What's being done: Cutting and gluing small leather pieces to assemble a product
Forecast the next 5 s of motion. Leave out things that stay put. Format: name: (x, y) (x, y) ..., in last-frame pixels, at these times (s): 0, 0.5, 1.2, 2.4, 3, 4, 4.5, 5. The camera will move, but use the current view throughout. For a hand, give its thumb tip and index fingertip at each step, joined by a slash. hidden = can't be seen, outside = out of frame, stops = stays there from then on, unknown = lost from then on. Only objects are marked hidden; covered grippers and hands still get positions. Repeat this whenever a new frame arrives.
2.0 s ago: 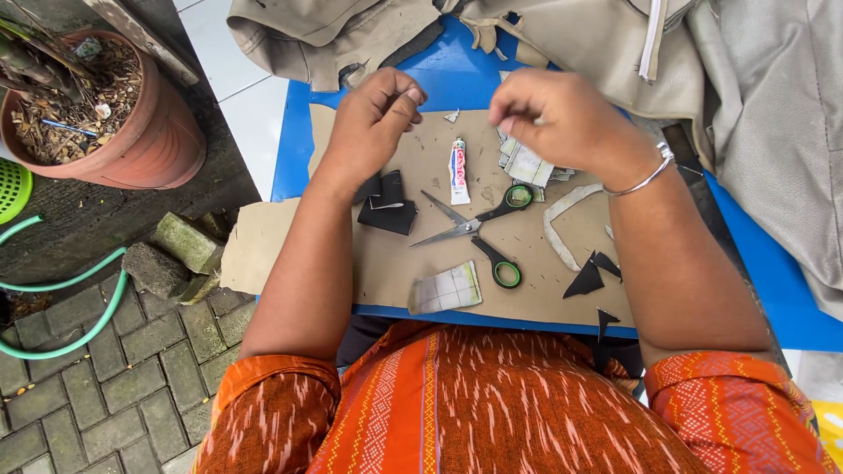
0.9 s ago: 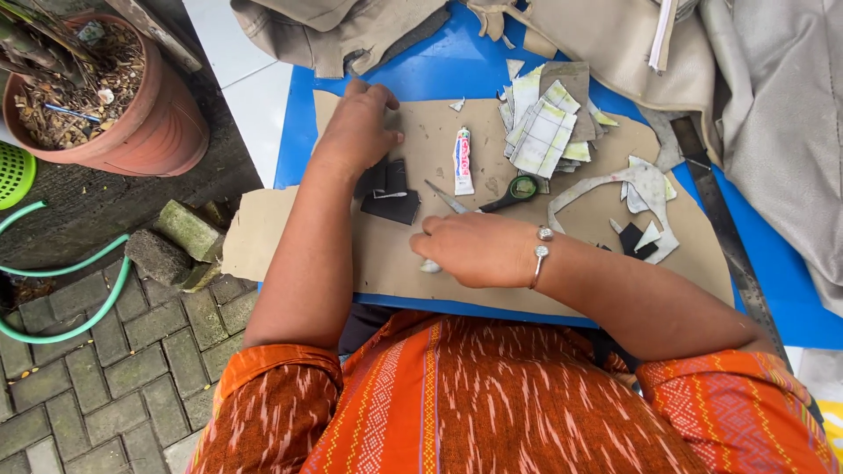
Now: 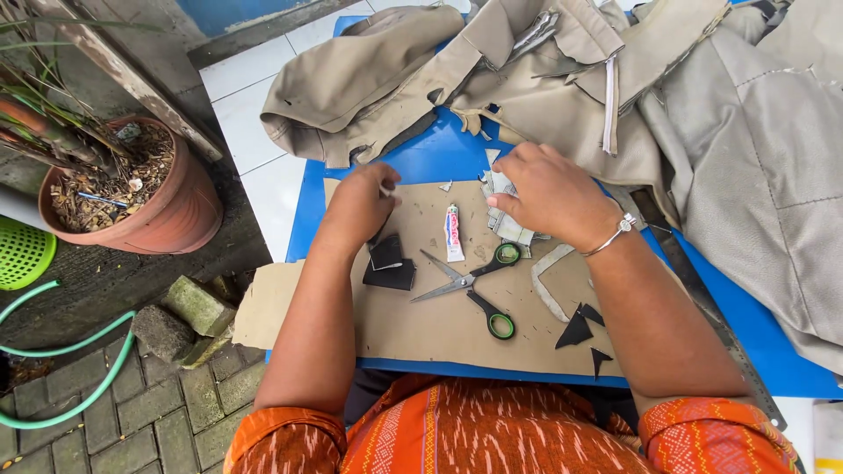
green-handled scissors: (468, 280) (468, 280) (468, 280) (468, 280) (468, 280) (468, 280) (488, 282) (485, 285)
black leather piece with checked backing: (502, 188) (492, 212) stops
square black leather piece with pale backing: (387, 198) (455, 177) (461, 158) (448, 181) (460, 189) (398, 154) (388, 150) (403, 156)
left hand: (394, 202)/(395, 179) (444, 148)/(439, 133) (474, 177)/(456, 162) (419, 148)/(425, 147) (449, 161)/(449, 157) (406, 141)/(383, 132) (395, 144)/(356, 123) (416, 164)/(406, 124)
right hand: (496, 202)/(498, 173) (475, 145)/(467, 155) (474, 160)/(469, 162) (495, 159)/(490, 163) (479, 164)/(477, 152) (501, 320)/(494, 276) (534, 305)/(523, 286) (525, 321)/(524, 291)

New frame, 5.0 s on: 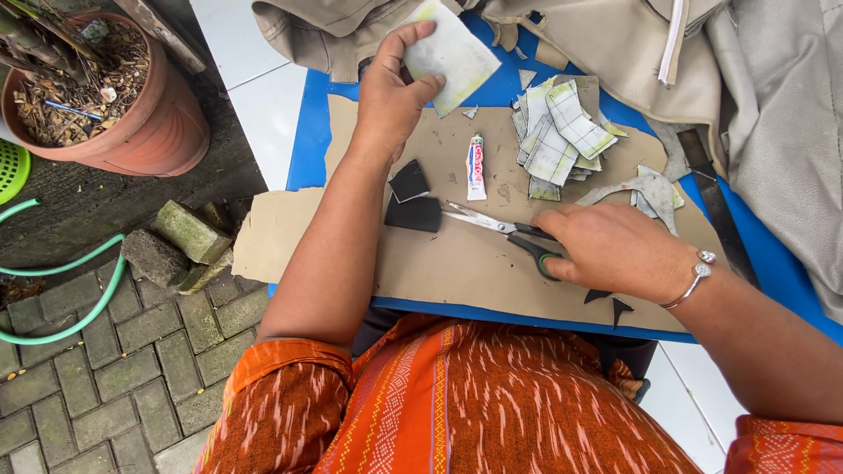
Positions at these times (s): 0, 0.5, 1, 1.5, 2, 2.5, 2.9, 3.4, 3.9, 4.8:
square black leather piece with pale backing: (449, 57) (546, 114) (578, 123) stops
narrow black leather piece with checked backing: (408, 180) (408, 180) (413, 174) (508, 95) (505, 111) (513, 118) (512, 119) (533, 90) (558, 116) (568, 97)
left hand: (440, 83)/(432, 28) (526, 125)/(535, 85) (419, 204)/(417, 154) (511, 99)/(502, 73) (499, 104)/(498, 108) (510, 123)/(508, 124) (500, 116)/(501, 116) (477, 88)/(495, 61) (403, 212)/(425, 178) (405, 194)/(416, 180)
right hand: (548, 267)/(549, 236) (543, 262)/(549, 231) (546, 255)/(536, 207) (514, 140)/(526, 90) (520, 124)/(512, 115) (529, 117)/(521, 127) (543, 115)/(540, 110) (550, 120)/(535, 86) (567, 117)/(577, 106) (543, 124)/(538, 125)

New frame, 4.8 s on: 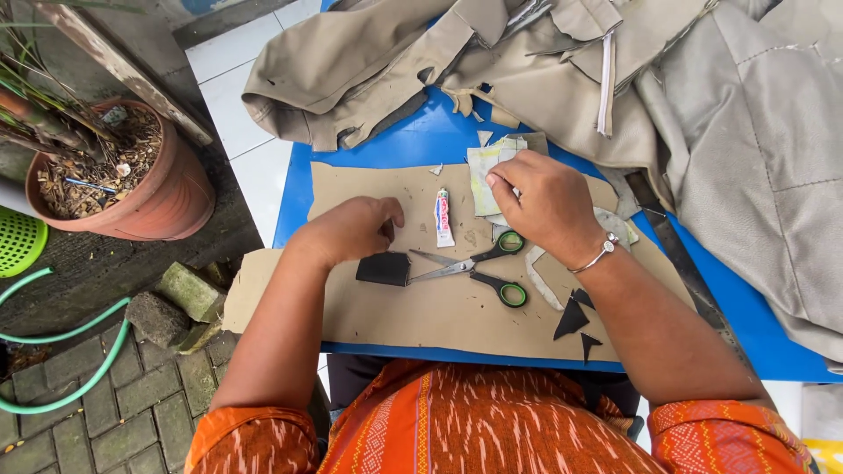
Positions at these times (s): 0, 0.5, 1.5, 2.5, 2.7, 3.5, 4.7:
rounded black leather piece with checked backing: (383, 269) (393, 267) (463, 164) (476, 157) (481, 160) (531, 162) (532, 175)
left hand: (383, 245)/(393, 231) (392, 288)/(396, 237) (460, 165)/(463, 162) (463, 183)/(465, 178) (463, 184)/(466, 183) (450, 186)/(443, 170) (500, 186)/(489, 157)
right hand: (496, 177)/(492, 177) (474, 197)/(469, 188) (457, 199)/(465, 157) (472, 189)/(480, 170) (488, 173)/(490, 175) (561, 129)/(547, 128) (571, 178)/(561, 166)

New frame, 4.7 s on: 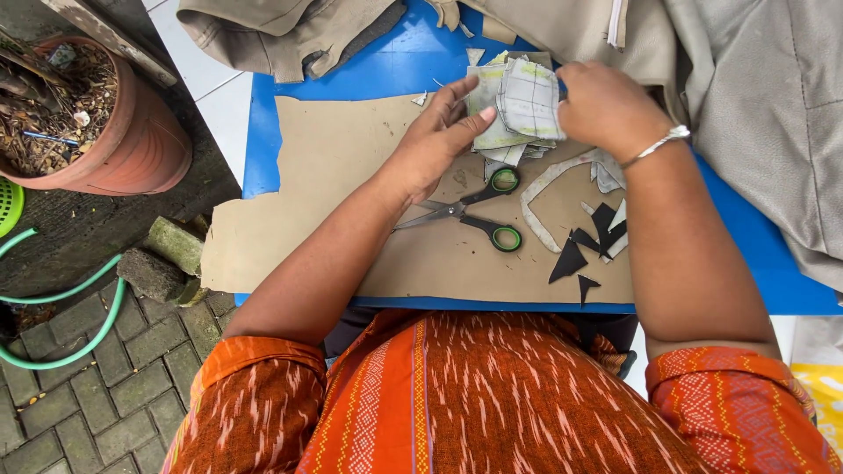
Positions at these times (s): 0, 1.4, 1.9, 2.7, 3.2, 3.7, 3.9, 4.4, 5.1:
green-handled scissors: (457, 209) (474, 209) (592, 136) stops
rounded black leather piece with checked backing: (529, 100) (528, 90) (528, 90) (462, 111) (420, 165) (419, 161) (418, 163) (412, 157) (420, 159)
left hand: (491, 114)/(479, 79) (454, 141)/(456, 96) (459, 157)/(465, 117) (424, 109)/(426, 69) (404, 179)/(405, 150) (444, 228)/(427, 174) (451, 226)/(427, 174) (432, 222)/(427, 174) (432, 222)/(426, 174)
right hand: (574, 103)/(563, 89) (527, 207)/(477, 211) (612, 129)/(589, 111) (479, 139)/(467, 131) (425, 180)/(417, 144) (444, 160)/(442, 151) (445, 163)/(441, 154) (430, 201)/(422, 163) (432, 221)/(432, 177)

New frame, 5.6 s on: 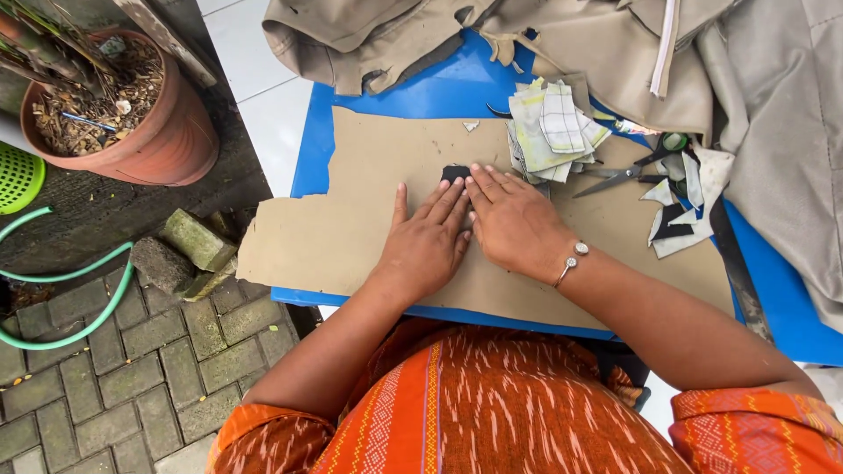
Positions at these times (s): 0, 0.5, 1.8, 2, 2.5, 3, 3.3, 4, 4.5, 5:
square black leather piece with pale backing: (532, 134) (532, 134) (532, 134) (532, 134) (532, 134) (532, 134) (532, 134) (532, 134) (560, 115) (557, 116)
narrow black leather piece with checked backing: (560, 118) (560, 118) (484, 192) (482, 192) (484, 195) (487, 191) (489, 190) (460, 119) (430, 121) (430, 121)
rounded black leather piece with checked backing: (456, 175) (470, 187) (419, 134) stops
left hand: (469, 236)/(468, 193) (447, 208)/(464, 190) (491, 264)/(492, 219) (499, 265)/(490, 215) (498, 255)/(488, 216) (493, 248)/(487, 213) (486, 235)/(483, 215) (453, 143)/(451, 127) (477, 161)/(478, 148) (498, 173)/(496, 160)
right hand: (468, 216)/(468, 180) (509, 193)/(500, 167) (488, 197)/(484, 162) (488, 196)/(482, 167) (496, 207)/(491, 190) (500, 221)/(493, 202) (505, 226)/(497, 209) (544, 174)/(548, 132) (544, 176)/(541, 142) (550, 164)/(545, 139)

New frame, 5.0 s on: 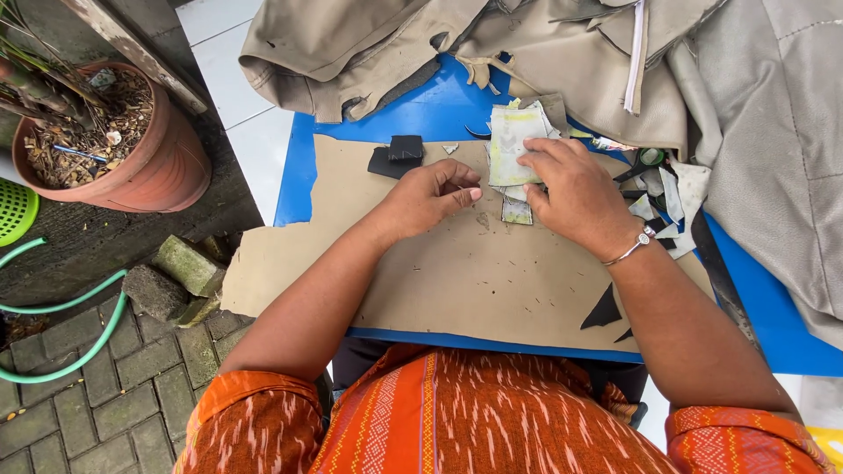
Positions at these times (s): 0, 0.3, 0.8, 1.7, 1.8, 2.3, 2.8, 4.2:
square black leather piece with pale backing: (516, 145) (503, 149) (482, 184) (466, 192) (463, 198) (462, 197) (463, 200) (414, 134)
left hand: (477, 193)/(475, 180) (468, 153)/(480, 158) (488, 197)/(493, 162) (459, 197)/(471, 191) (444, 215)/(467, 207) (448, 212)/(453, 185) (450, 213)/(457, 185) (461, 178)/(465, 148)
right hand: (529, 182)/(522, 158) (522, 163)/(515, 155) (499, 176)/(500, 155) (479, 197)/(478, 192) (474, 215)/(477, 208) (463, 229)/(460, 223) (474, 228)/(469, 224) (559, 143)/(568, 108)

